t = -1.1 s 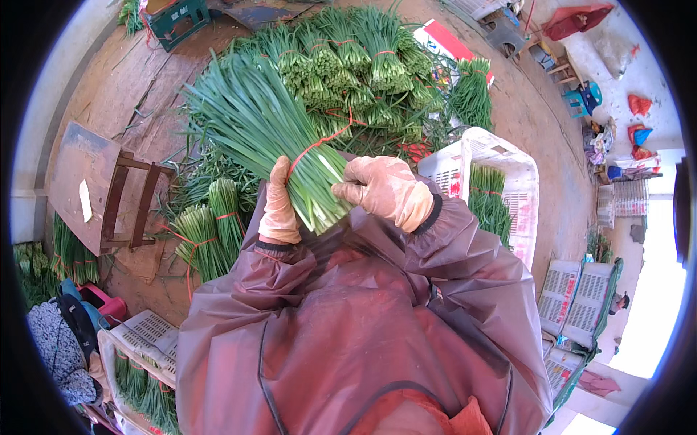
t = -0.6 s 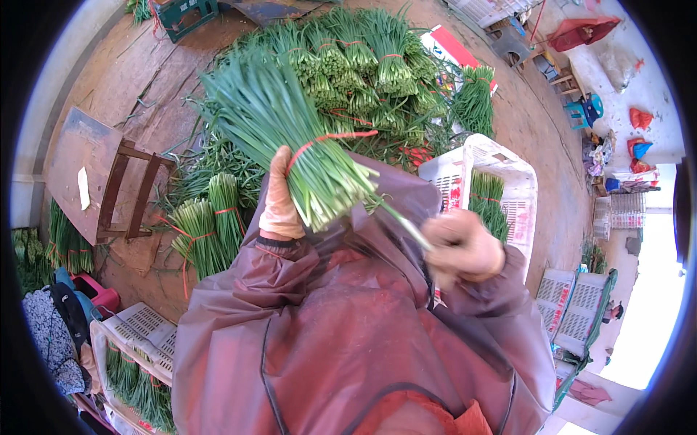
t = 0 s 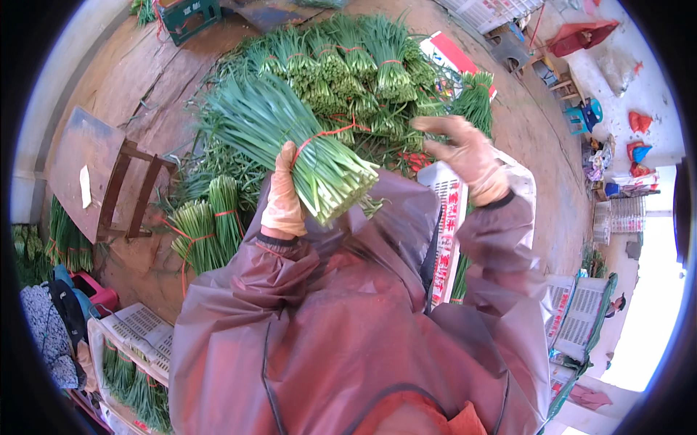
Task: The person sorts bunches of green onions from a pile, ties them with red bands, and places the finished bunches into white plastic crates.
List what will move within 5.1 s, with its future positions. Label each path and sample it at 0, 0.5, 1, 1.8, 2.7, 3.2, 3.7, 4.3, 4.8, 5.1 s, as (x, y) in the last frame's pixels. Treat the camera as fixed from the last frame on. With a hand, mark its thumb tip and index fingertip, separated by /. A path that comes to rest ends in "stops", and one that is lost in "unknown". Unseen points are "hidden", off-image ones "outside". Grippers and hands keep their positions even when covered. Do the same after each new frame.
bunch of green onions tied with a red band: (296, 147) (292, 141) (303, 145) (303, 157) (297, 147) (318, 154) (308, 145) (318, 151) (299, 146) (318, 144)
left hand: (285, 143)/(319, 139) (291, 141)/(323, 142) (285, 142)/(323, 139) (280, 147)/(312, 144) (266, 137)/(300, 119) (279, 148)/(305, 124) (271, 141)/(301, 124) (267, 148)/(293, 133) (257, 145)/(285, 130) (270, 139)/(305, 127)
right hand: (428, 145)/(422, 124) (349, 172)/(339, 159) (569, 113)/(576, 102) (435, 102)/(437, 91) (383, 207)/(378, 216) (379, 148)/(380, 142) (604, 194)/(606, 190) (337, 200)/(343, 197) (521, 178)/(517, 167) (556, 128)/(562, 132)

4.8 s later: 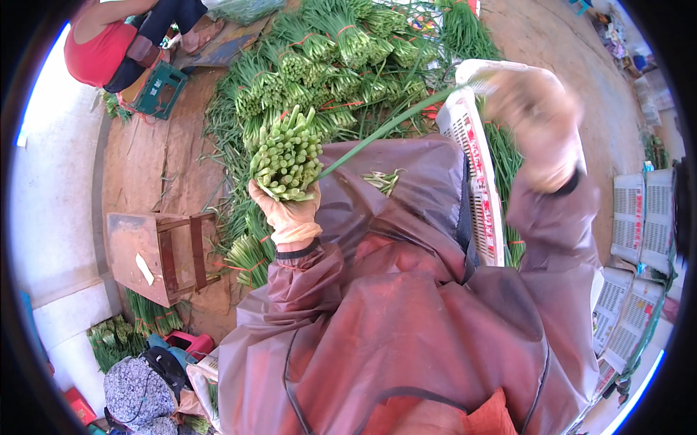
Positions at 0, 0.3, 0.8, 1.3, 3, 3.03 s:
bunch of green onions tied with a red band: (285, 159) (298, 150) (295, 157) (301, 159) (415, 78) (435, 74)
left hand: (247, 178)/(268, 150) (252, 169)/(281, 140) (254, 173)/(277, 147) (257, 173)/(279, 145) (382, 64)/(390, 54) (406, 58)/(409, 52)
right hand: (499, 94)/(493, 80) (538, 9)/(549, 12) (325, 189)/(314, 180) (335, 196)/(333, 188) (444, 171)/(461, 76) (459, 169)/(476, 78)

